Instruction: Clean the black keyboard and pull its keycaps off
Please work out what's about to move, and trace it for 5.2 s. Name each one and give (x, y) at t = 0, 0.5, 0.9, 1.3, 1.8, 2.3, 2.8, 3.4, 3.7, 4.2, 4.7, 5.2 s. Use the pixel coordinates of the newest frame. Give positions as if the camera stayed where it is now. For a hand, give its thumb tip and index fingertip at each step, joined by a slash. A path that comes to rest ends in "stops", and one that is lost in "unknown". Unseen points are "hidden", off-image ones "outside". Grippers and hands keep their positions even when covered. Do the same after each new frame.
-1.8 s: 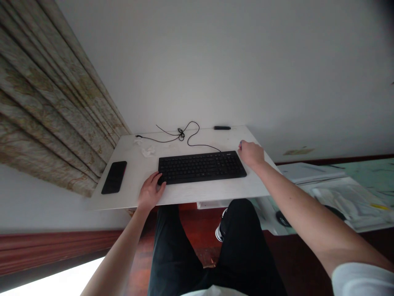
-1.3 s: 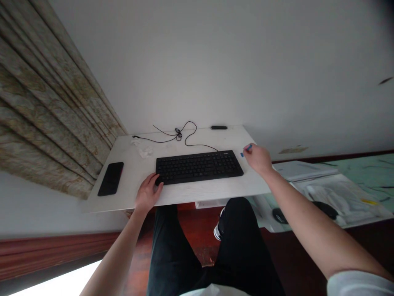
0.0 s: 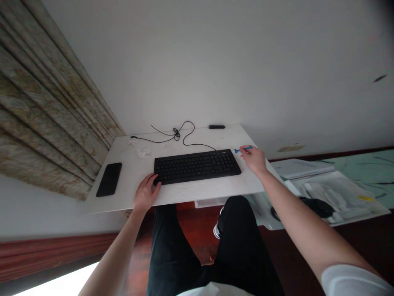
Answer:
small blue cleaning brush: (242, 150) (241, 151) (246, 164) (243, 163) (160, 155) (152, 157) (152, 176) (160, 183) (170, 183) (208, 178) (246, 173) (247, 167)
left hand: (159, 183)/(158, 175) (159, 183)/(159, 175) (159, 184)/(158, 175) (158, 183)/(157, 175) (144, 186)/(147, 180) (143, 186)/(146, 180) (142, 187)/(146, 180) (145, 186)/(148, 179) (149, 183)/(150, 179) (156, 183)/(153, 178) (157, 183)/(154, 178) (153, 182)/(154, 179)
right hand: (239, 148)/(238, 151) (239, 151)/(237, 154) (245, 164)/(244, 167) (239, 163)/(238, 167) (159, 155)/(159, 159) (152, 159)/(152, 162) (152, 176)/(151, 179) (159, 182)/(162, 183) (170, 181)/(173, 184) (206, 177)/(209, 179) (244, 171)/(246, 174) (246, 167)/(244, 167)

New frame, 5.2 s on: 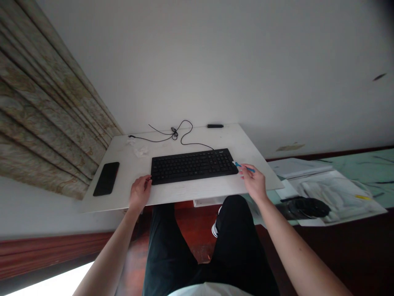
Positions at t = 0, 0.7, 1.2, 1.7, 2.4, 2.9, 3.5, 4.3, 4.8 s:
small blue cleaning brush: (243, 167) (195, 183) (149, 170) (125, 152) (127, 152) stops
crumpled white tissue: (141, 152) (141, 152) (141, 152) (141, 152) (141, 152) (144, 154) (144, 154) (213, 144) (213, 131)
left hand: (149, 181)/(151, 178) (193, 179)/(195, 183) (152, 167)/(151, 168) (127, 154)/(128, 153) (134, 145)/(135, 139) (147, 153)/(148, 148) (150, 150)/(148, 156) (215, 152)/(216, 141) (141, 143)/(138, 137)
right hand: (243, 167)/(241, 167) (196, 185)/(191, 179) (233, 167)/(231, 164) (235, 163)/(234, 162) (236, 162)/(234, 163) (238, 161)/(236, 163) (240, 160)/(236, 162) (211, 143)/(207, 141) (224, 129)/(227, 127)

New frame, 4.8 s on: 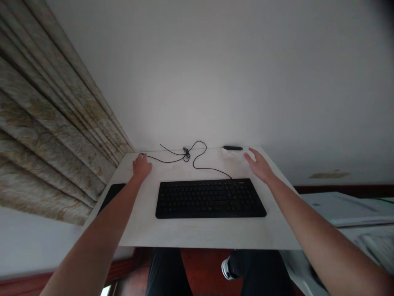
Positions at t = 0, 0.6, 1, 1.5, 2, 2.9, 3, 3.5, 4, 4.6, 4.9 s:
small folded white wipe: (149, 160) (158, 160) (191, 192) (197, 200) (161, 179) (168, 182) (174, 182) (163, 182) (176, 181) (189, 181) (196, 181)
left hand: (150, 163)/(148, 156) (156, 159)/(157, 158) (187, 195)/(190, 196) (159, 198)/(164, 194) (156, 195)/(161, 190) stops
right hand: (245, 155)/(248, 151) (265, 173)/(264, 176) (202, 195)/(199, 184) (192, 195)/(192, 203) (159, 180)/(155, 180) (171, 182)/(166, 184) (177, 181)/(172, 184) (165, 182)/(161, 185) (180, 181)/(173, 185) (193, 182)/(188, 186) (201, 182)/(195, 185)

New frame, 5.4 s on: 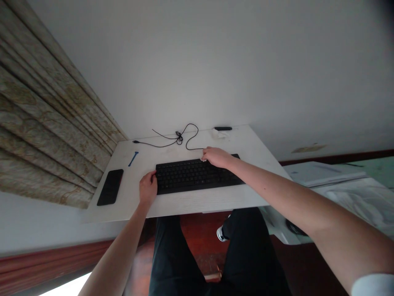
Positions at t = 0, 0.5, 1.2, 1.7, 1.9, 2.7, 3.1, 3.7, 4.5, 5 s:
small folded white wipe: (203, 159) (217, 157) (226, 154) (230, 157) (226, 157) (235, 156) (240, 157) (245, 165) (249, 178) (226, 182)
right hand: (208, 159)/(202, 163) (221, 158)/(216, 161) (231, 155)/(223, 157) (235, 158)/(227, 161) (232, 159)/(224, 162) (241, 157)/(233, 160) (245, 158)/(237, 161) (249, 167)/(242, 170) (254, 183)/(244, 184) (230, 189)/(220, 190)

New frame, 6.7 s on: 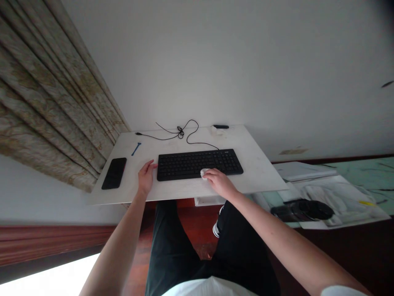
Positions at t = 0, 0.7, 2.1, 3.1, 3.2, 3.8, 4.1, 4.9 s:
small folded white wipe: (204, 173) (221, 172) (156, 157) (157, 177) (157, 181) (187, 173) (188, 164) (160, 160)
left hand: (152, 165)/(154, 161) (155, 165)/(157, 162) (154, 156)/(155, 153) (156, 177)/(160, 179) (156, 182)/(160, 183) (185, 175)/(183, 173) (158, 166)/(161, 163) (155, 167)/(157, 161)
right hand: (208, 179)/(201, 181) (225, 176)/(217, 177) (237, 161)/(237, 159) (236, 160)/(236, 160) (236, 160)/(236, 159) (188, 178)/(185, 172) (188, 165)/(185, 159) (162, 159)/(158, 161)

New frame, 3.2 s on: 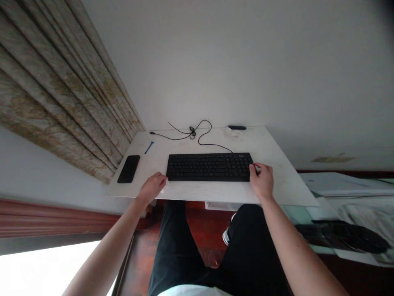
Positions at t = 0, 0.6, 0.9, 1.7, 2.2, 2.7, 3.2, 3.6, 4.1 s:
small folded white wipe: (166, 180) (195, 175) (197, 166) (170, 160) (170, 160) (177, 158) (166, 160) (171, 159) (178, 160)
left hand: (164, 181)/(168, 183) (192, 177)/(191, 175) (167, 166)/(170, 163) (165, 166)/(168, 160) stops
right hand: (251, 166)/(252, 165) (195, 181)/(192, 174) (197, 167)/(194, 161) (172, 159)/(168, 160) (173, 159)/(169, 160) (182, 159)/(179, 161) (169, 161)/(167, 163) (178, 159)/(174, 161) (185, 159)/(182, 162)

